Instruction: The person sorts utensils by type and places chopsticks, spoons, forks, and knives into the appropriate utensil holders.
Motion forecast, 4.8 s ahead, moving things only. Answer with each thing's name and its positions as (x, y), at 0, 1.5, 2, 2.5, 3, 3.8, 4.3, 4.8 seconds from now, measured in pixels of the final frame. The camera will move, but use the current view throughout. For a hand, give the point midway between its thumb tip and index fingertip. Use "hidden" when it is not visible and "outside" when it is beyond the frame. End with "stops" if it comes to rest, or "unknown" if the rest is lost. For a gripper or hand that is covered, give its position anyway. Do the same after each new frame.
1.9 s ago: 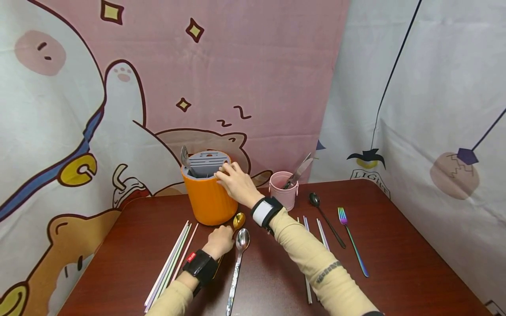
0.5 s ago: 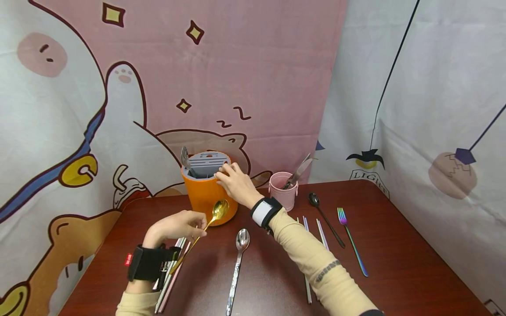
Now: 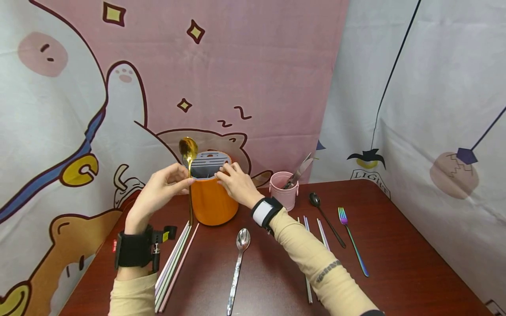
gold spoon: (190, 176) (180, 162) (186, 167) stops
left hand: (190, 181) (181, 166) (179, 167) (177, 172) (195, 196) (230, 240) (239, 263) (240, 265)

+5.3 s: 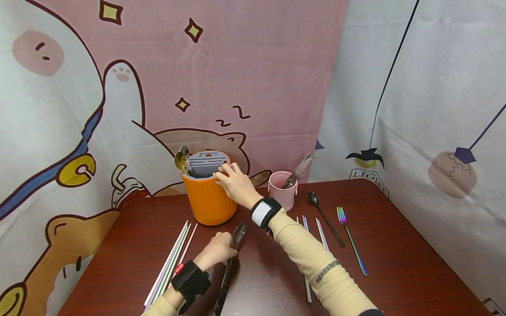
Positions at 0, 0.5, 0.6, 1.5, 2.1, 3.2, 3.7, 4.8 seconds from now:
large silver spoon: (230, 264) (208, 255) (204, 248) (173, 156) (178, 153) (185, 163) stops
left hand: (234, 258) (218, 246) (211, 239) (165, 149) (170, 145) (181, 164) (178, 167) (181, 171)

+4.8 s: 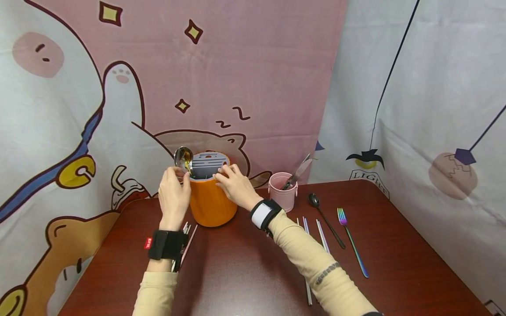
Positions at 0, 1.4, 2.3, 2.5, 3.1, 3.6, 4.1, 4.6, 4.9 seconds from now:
black spoon: (327, 220) hidden (324, 218) (325, 217) (325, 221) (330, 219) (334, 195) (291, 198) (273, 215)
left hand: (181, 173) (230, 212) (245, 228) (244, 229) (244, 228) (244, 228) (244, 228) (249, 226) (255, 224)
right hand: (212, 180) (286, 185) (332, 231) (333, 231) (331, 234) (334, 232) (341, 214) (304, 216) (284, 227)

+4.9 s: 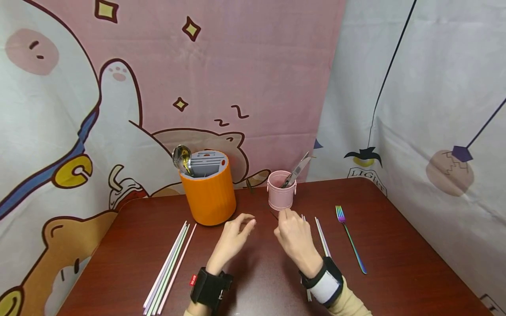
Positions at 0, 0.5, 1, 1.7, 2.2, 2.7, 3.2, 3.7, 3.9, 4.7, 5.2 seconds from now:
black spoon: (273, 213) (253, 222) (253, 222) (244, 220) (223, 207) (170, 169) (182, 161) (183, 163) stops
iridescent fork: (350, 238) (350, 238) (350, 238) (346, 231) (344, 227) stops
left hand: (254, 222) (254, 218) (255, 217) (240, 212) (219, 203) (171, 165) (178, 157) (182, 167) (181, 165) (180, 173) (189, 193)
right hand: (283, 225) (268, 235) (268, 236) (339, 215) (350, 232) (351, 231) (350, 231) (350, 231) (350, 231) (348, 234) (347, 230)

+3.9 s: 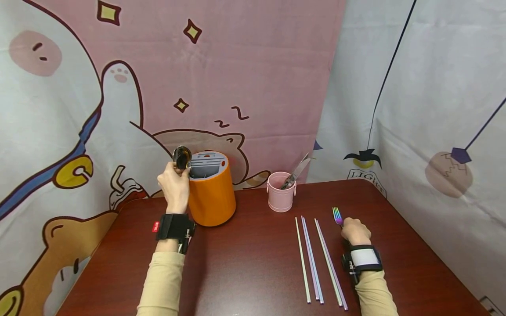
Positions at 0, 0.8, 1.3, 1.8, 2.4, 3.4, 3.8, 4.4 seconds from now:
iridescent fork: (342, 227) (343, 228) (343, 226) (338, 218) (305, 213) (274, 226) (271, 227) (217, 193)
left hand: (181, 166) (180, 173) (189, 194) (226, 212) (251, 219) (272, 222) (265, 217) (210, 188)
right hand: (349, 232) (347, 235) (346, 231) (341, 224) (309, 219) (278, 234) stops

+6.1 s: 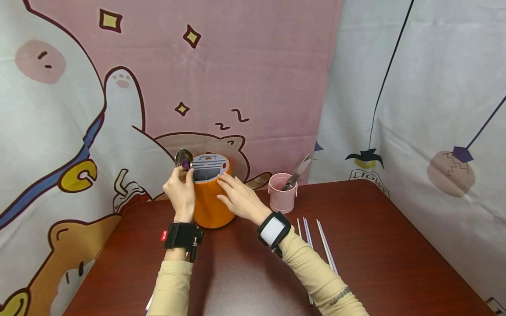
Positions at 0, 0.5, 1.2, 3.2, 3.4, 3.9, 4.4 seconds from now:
pale pink chopstick: hidden hidden hidden (179, 242) (173, 239) (165, 206) (174, 158)
left hand: (186, 168) (187, 175) (185, 179) (169, 256) (165, 252) (159, 215) (174, 161)

